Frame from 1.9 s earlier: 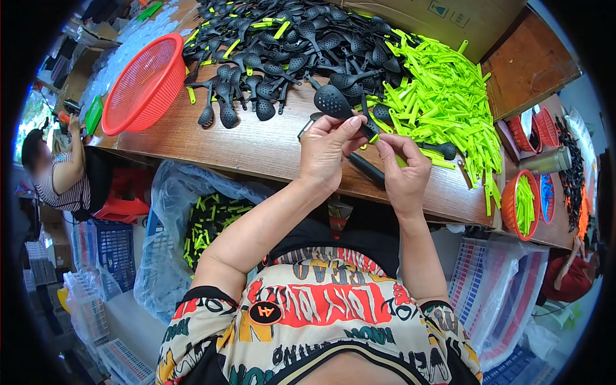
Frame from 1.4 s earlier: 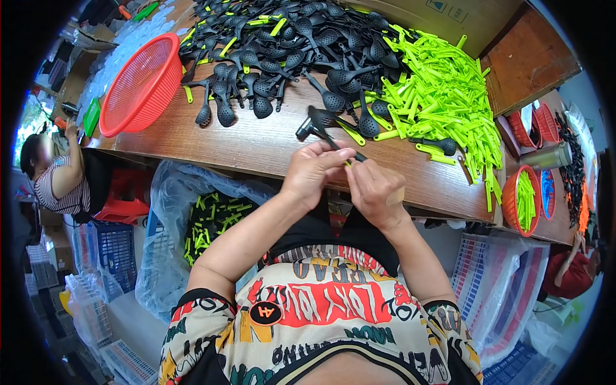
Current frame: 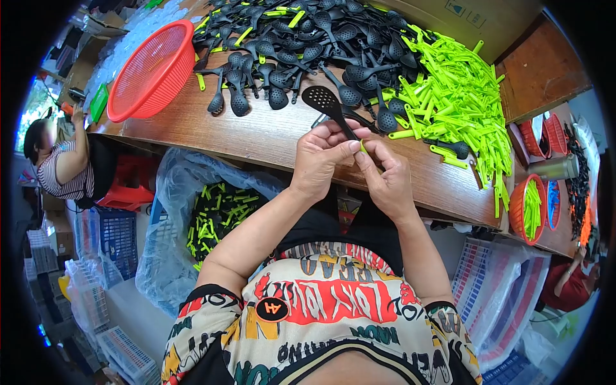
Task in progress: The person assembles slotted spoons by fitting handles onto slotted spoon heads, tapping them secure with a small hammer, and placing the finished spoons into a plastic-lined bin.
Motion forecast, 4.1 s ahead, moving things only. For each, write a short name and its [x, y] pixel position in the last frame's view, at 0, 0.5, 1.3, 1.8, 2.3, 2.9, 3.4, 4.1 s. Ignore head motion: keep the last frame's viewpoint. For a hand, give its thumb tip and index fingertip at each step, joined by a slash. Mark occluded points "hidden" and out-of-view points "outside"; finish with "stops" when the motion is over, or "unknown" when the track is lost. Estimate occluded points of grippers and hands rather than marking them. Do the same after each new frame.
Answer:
small hammer with black grip: [352, 148] [352, 148] [355, 177] [357, 182] [371, 159] stops
black slotted spoon head: [329, 106] [315, 184] [303, 195] [288, 203] [289, 201] hidden hidden hidden
lime green handle piece: [363, 148] [341, 163] [321, 158] [312, 163] [325, 184] hidden hidden hidden
left hand: [357, 144]/[355, 125] [330, 171]/[342, 174] [313, 176]/[319, 184] [300, 185]/[309, 186] [298, 205]/[308, 186] [240, 221]/[245, 202] [347, 118]/[348, 116] [358, 106]/[371, 105]
right hand: [358, 156]/[357, 153] [362, 167]/[353, 147] [373, 199]/[367, 179] [373, 193]/[366, 180] [342, 182]/[338, 161] [368, 173]/[369, 164] [416, 136]/[421, 131] [434, 118]/[435, 110]

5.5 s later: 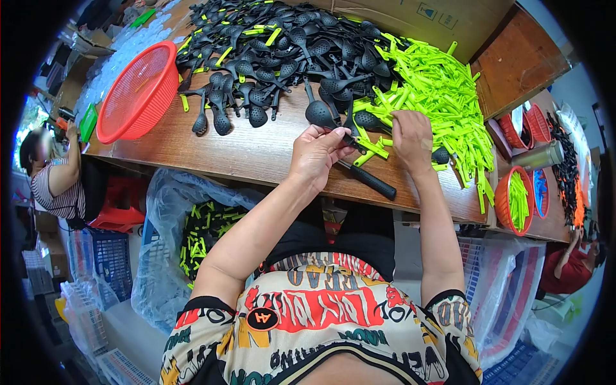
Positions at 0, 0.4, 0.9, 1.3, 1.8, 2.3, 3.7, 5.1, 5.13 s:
black slotted spoon head: [326, 119] [325, 120] [311, 121] [313, 120] [313, 129] [296, 143] [307, 135] [280, 213] [277, 214]
lime green handle piece: hidden [360, 139] [352, 143] [356, 144] [359, 163] [353, 174] [350, 170] hidden hidden
lime green handle piece: hidden hidden hidden hidden hidden hidden [348, 167] [302, 172] [300, 172]
left hand: [341, 127]/[338, 127] [341, 130]/[337, 130] [335, 128]/[329, 125] [335, 129]/[331, 127] [335, 141]/[332, 139] [329, 155]/[325, 145] [341, 159]/[335, 141] [291, 194]/[298, 196] [290, 193]/[298, 195]
right hand: [396, 121]/[394, 115] [366, 147]/[363, 135] [358, 147]/[359, 138] [362, 149]/[361, 143] [357, 161]/[359, 158] [367, 161]/[370, 151] [361, 179]/[359, 168] [356, 183]/[359, 169] [356, 182]/[359, 169]

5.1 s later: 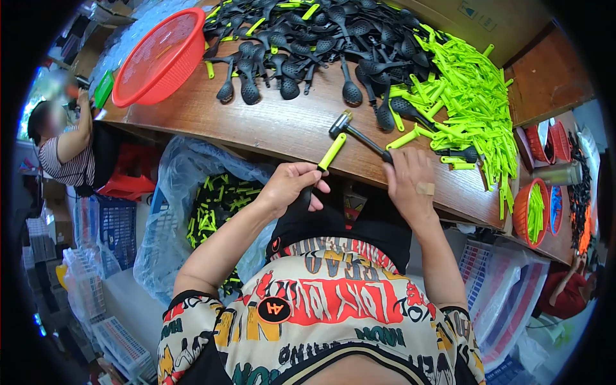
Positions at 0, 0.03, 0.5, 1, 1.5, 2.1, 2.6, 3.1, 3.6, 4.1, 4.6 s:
small hammer with black grip: [377, 149] [377, 149] [361, 184] [373, 176] [380, 146] [384, 151] stops
black slotted spoon head: [308, 191] [306, 191] [305, 187] [289, 200] [306, 198] [327, 230] hidden hidden hidden hidden hidden
lime green handle piece: [333, 151] [331, 151] [330, 143] [319, 156] [333, 164] [342, 231] [257, 202] hidden hidden hidden hidden
black slotted spoon head: [407, 110] [407, 110] [407, 110] [407, 110] [407, 110] [407, 110] [407, 110] [407, 110] [407, 110] [416, 102] [423, 145]
lime green handle piece: [402, 141] [402, 141] [402, 141] [402, 141] [402, 141] [402, 141] [402, 141] [414, 155] [456, 195] [470, 183] [458, 186]
left hand: [319, 173]/[326, 175] [319, 172]/[326, 174] [316, 165]/[320, 173] [305, 175]/[310, 177] [317, 191]/[322, 180] [327, 228]/[339, 225] [253, 216]/[250, 204] [377, 180]/[373, 171] [425, 169]/[422, 160] [417, 113]/[422, 111] [425, 169]/[421, 148]
right hand: [388, 169]/[393, 155] [388, 168]/[393, 155] [375, 200]/[370, 185] [381, 193]/[378, 175] [389, 164]/[393, 149] [346, 233]/[348, 229] [422, 144]/[429, 145] [435, 155]/[434, 155] [471, 185]/[455, 183] [469, 183]/[458, 179] [459, 184]/[447, 180]

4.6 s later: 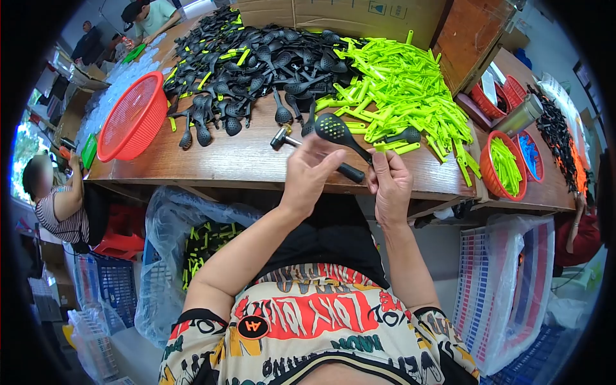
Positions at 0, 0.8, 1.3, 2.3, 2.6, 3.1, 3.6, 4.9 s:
small hammer with black grip: [322, 159] [322, 159] [322, 159] [322, 159] [322, 159] [322, 159] [322, 159] [323, 180]
black slotted spoon head: [338, 133] [301, 145] [311, 155] [276, 144] [281, 142] [283, 141] [297, 130] [271, 207]
lime green handle piece: [378, 154] [342, 170] [334, 174] [327, 164] [325, 156] [325, 159] hidden hidden
lime green handle piece: hidden hidden hidden [329, 126] [324, 154] [325, 158] [343, 159] [278, 170]
left hand: [339, 150]/[334, 135] [322, 155]/[330, 152] [325, 163]/[329, 163] [301, 153]/[306, 146] [307, 150]/[313, 141] [309, 151]/[313, 142] [329, 154]/[325, 135] [274, 182]/[281, 188]
right hand: [378, 152]/[368, 154] [348, 175]/[345, 162] [338, 183]/[340, 176] [341, 131]/[339, 133] [334, 157]/[338, 158] [335, 163]/[341, 167] [338, 166]/[344, 157] [332, 194]/[325, 179]

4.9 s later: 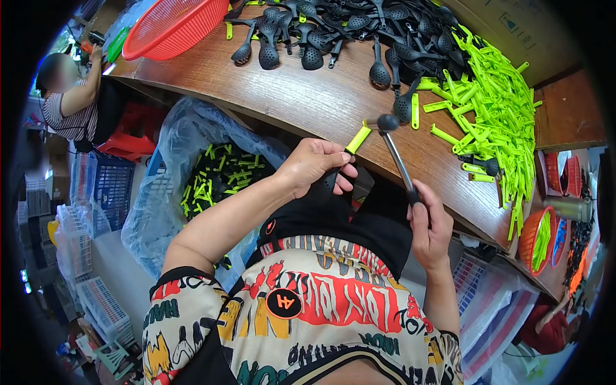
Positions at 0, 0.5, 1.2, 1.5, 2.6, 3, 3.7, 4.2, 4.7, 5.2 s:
small hammer with black grip: [406, 178] [391, 181] [404, 161] [395, 127] [416, 133] stops
black slotted spoon head: [329, 176] [323, 173] [299, 175] [287, 172] hidden hidden hidden hidden hidden hidden
lime green handle piece: [358, 140] [359, 133] [347, 139] [328, 161] hidden hidden hidden hidden hidden hidden
black slotted spoon head: [403, 104] [403, 104] [403, 104] [403, 104] [394, 77] [376, 87] [398, 103] stops
left hand: [349, 153]/[352, 162] [343, 153]/[344, 161] [325, 158]/[330, 161] [312, 174]/[313, 172] [410, 100]/[414, 99] [399, 108]/[405, 114] [414, 124]/[415, 128] stops
right hand: [415, 204]/[414, 183] [407, 207]/[408, 184] [412, 182]/[415, 159] [405, 152]/[410, 131] [460, 102]/[464, 103] [462, 112]/[460, 104] [440, 92]/[443, 75] [480, 94]/[496, 75] [471, 109]/[465, 88] [466, 170]/[488, 129]

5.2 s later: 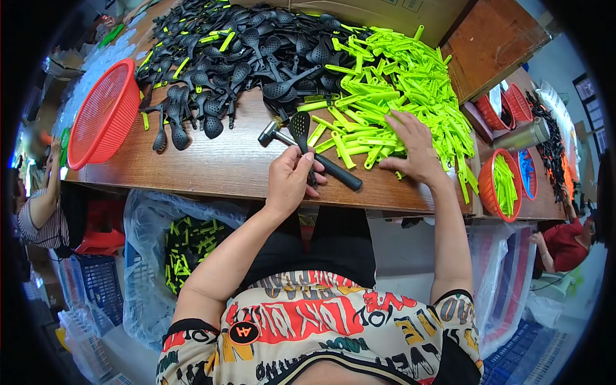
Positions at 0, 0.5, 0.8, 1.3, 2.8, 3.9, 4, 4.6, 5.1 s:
black slotted spoon head: [300, 133] [280, 134] [297, 140] [294, 148] [269, 131] [271, 145] [268, 144] [275, 145] [283, 132]
lime green handle piece: hidden [392, 116] [334, 192] [312, 189] [324, 161] [324, 190] [323, 186] [324, 190] [336, 171]
left hand: [309, 154]/[315, 156] [296, 149]/[306, 147] [313, 161]/[323, 162] [310, 167]/[311, 163] [285, 142]/[301, 132] [300, 170]/[303, 163] [297, 166]/[301, 160] [300, 167]/[305, 163] [309, 150]/[314, 146]
right hand: [383, 164]/[389, 116] [382, 133]/[381, 122] [336, 198]/[331, 190] [319, 194]/[318, 180] [324, 167]/[321, 157] [344, 173]/[350, 166] [380, 147]/[385, 142] [344, 134]/[349, 128] [348, 122]/[350, 122]

